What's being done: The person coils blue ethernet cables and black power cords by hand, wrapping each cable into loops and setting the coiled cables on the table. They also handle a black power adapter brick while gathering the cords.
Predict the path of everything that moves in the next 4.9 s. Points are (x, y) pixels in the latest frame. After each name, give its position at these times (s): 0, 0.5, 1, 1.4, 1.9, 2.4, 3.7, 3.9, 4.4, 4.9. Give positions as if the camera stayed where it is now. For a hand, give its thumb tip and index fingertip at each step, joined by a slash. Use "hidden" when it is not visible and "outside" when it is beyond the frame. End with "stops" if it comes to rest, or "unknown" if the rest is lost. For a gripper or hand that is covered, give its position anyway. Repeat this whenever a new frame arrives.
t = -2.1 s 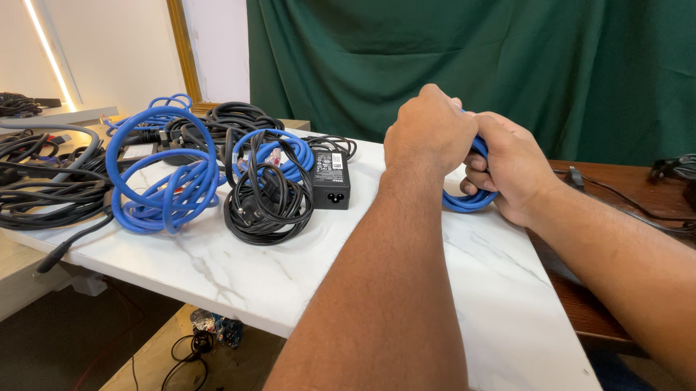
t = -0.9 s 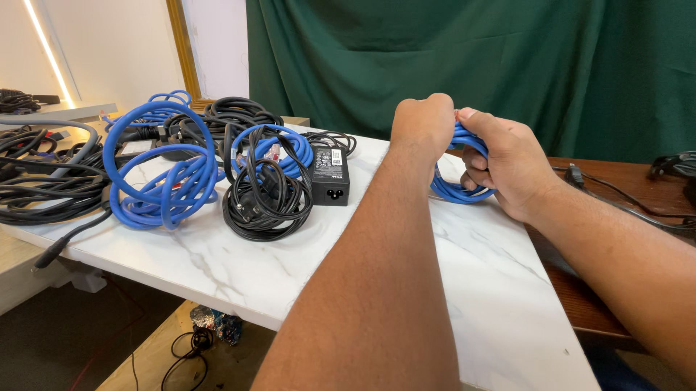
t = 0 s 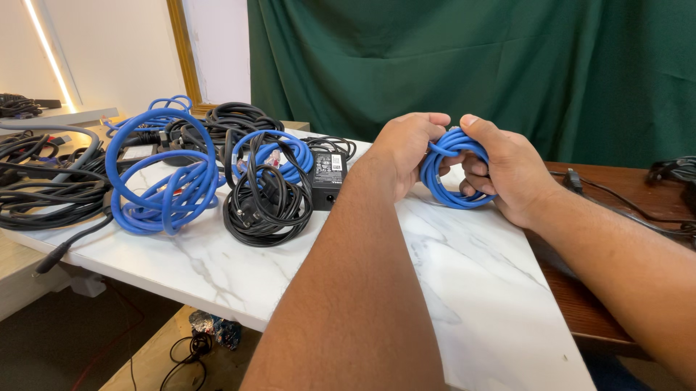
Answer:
coiled blue ethernet cable: (457, 168) (460, 169) (466, 169) (468, 169) (465, 169) (454, 172) (317, 149) stops
thin black cable: (614, 200) (614, 200) (614, 200) (614, 200) (614, 200) (614, 200) (614, 200) (614, 200) (614, 200) (567, 188)
left hand: (438, 129)/(448, 119) (442, 125)/(431, 115) (453, 122)/(454, 147) (460, 118)/(447, 137) (450, 127)/(449, 155) (406, 137)/(422, 145) (470, 135)/(463, 144) (444, 163)/(430, 169) (416, 165)/(399, 159) (548, 195)/(529, 163)
right hand: (468, 116)/(466, 152) (468, 114)/(453, 138) (472, 115)/(470, 144) (474, 112)/(473, 141) (471, 116)/(476, 146) (454, 117)/(451, 154) (447, 149)/(435, 154) (475, 156)/(467, 149) (574, 183)/(584, 170) (555, 182)/(547, 171)

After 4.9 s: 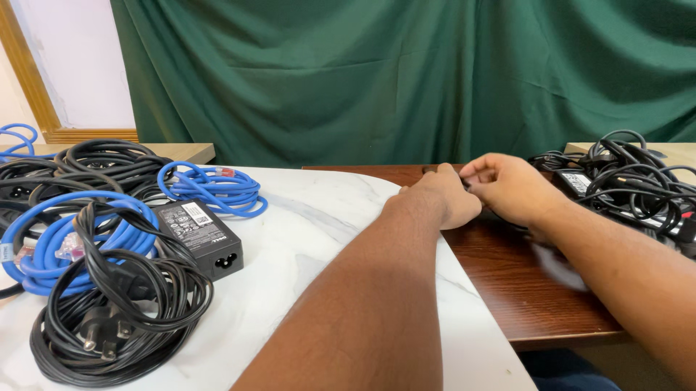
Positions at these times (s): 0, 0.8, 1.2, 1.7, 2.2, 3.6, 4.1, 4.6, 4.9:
thin black cable: (484, 206) (473, 199) (509, 208) (500, 223) (530, 240) (475, 158) (471, 203) (489, 196) (486, 200)
left hand: (465, 206)/(444, 173) (403, 171)/(402, 160) (450, 196)/(424, 165) (477, 219)/(453, 220) (521, 212)/(498, 190) (527, 254)/(483, 203) (456, 180)/(441, 183) (507, 236)/(477, 199) (470, 228)/(469, 211)
right hand: (469, 190)/(460, 179) (493, 153)/(491, 148) (494, 155)/(483, 151) (484, 215)/(484, 207) (483, 167)/(477, 172) (504, 139)/(497, 137) (490, 201)/(496, 207) (490, 177)/(486, 184) (511, 216)/(506, 196)

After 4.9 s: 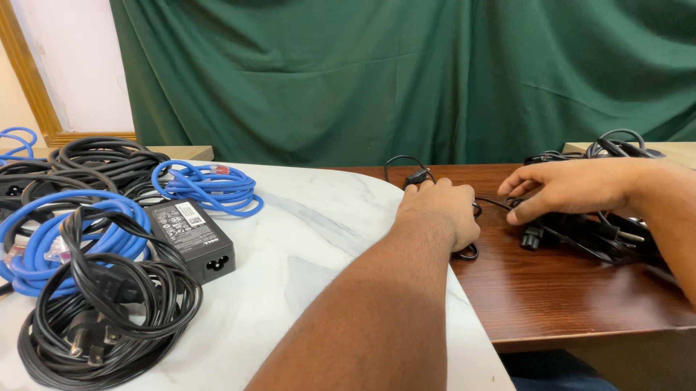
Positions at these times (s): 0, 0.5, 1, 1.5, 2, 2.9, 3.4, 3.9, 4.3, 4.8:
bundled black power cord: (576, 231) (576, 208) (544, 162) (487, 172) (523, 123) (498, 148) (480, 152) (505, 173) (466, 149) (527, 165)
thin black cable: (484, 201) (466, 170) (463, 129) (537, 190) stops
left hand: (468, 230)/(466, 213) (468, 219)/(464, 208) (494, 218)/(466, 192) (488, 207)/(470, 191) (501, 193)/(457, 166) (490, 180)/(443, 162) (443, 187)/(425, 190) (408, 202)/(402, 202) (453, 231)/(439, 212) (433, 217)/(429, 200)
right hand: (510, 217)/(504, 197) (512, 152)/(511, 171) (567, 89)/(571, 94) (484, 141)/(471, 160) (489, 131)/(528, 105) (500, 120)/(489, 130) (498, 126)/(464, 130) (496, 151)/(518, 144) (475, 129)/(474, 128) (514, 151)/(540, 148)

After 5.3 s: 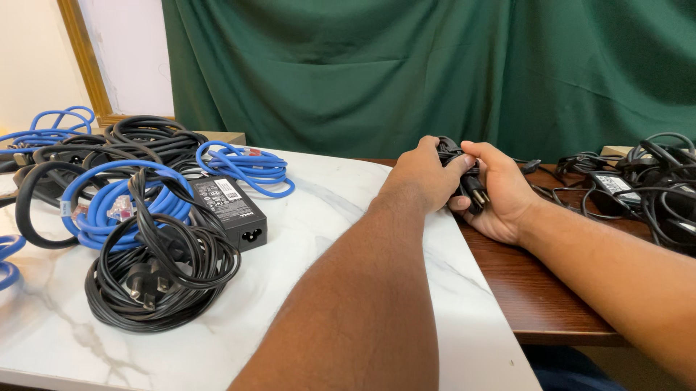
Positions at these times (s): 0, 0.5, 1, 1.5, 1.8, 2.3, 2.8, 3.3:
bundled black power cord: (462, 174) (469, 169) (469, 188) stops
left hand: (467, 159)/(440, 149) (449, 151)/(436, 157) (445, 155)/(444, 154) (462, 155)/(458, 148) (478, 167)/(460, 159) (471, 159)/(450, 156) stops
right hand: (464, 140)/(446, 162) (479, 149)/(457, 151) (455, 166)/(444, 154) (472, 165)/(452, 153) (471, 160)/(448, 158) (472, 154)/(448, 150) stops

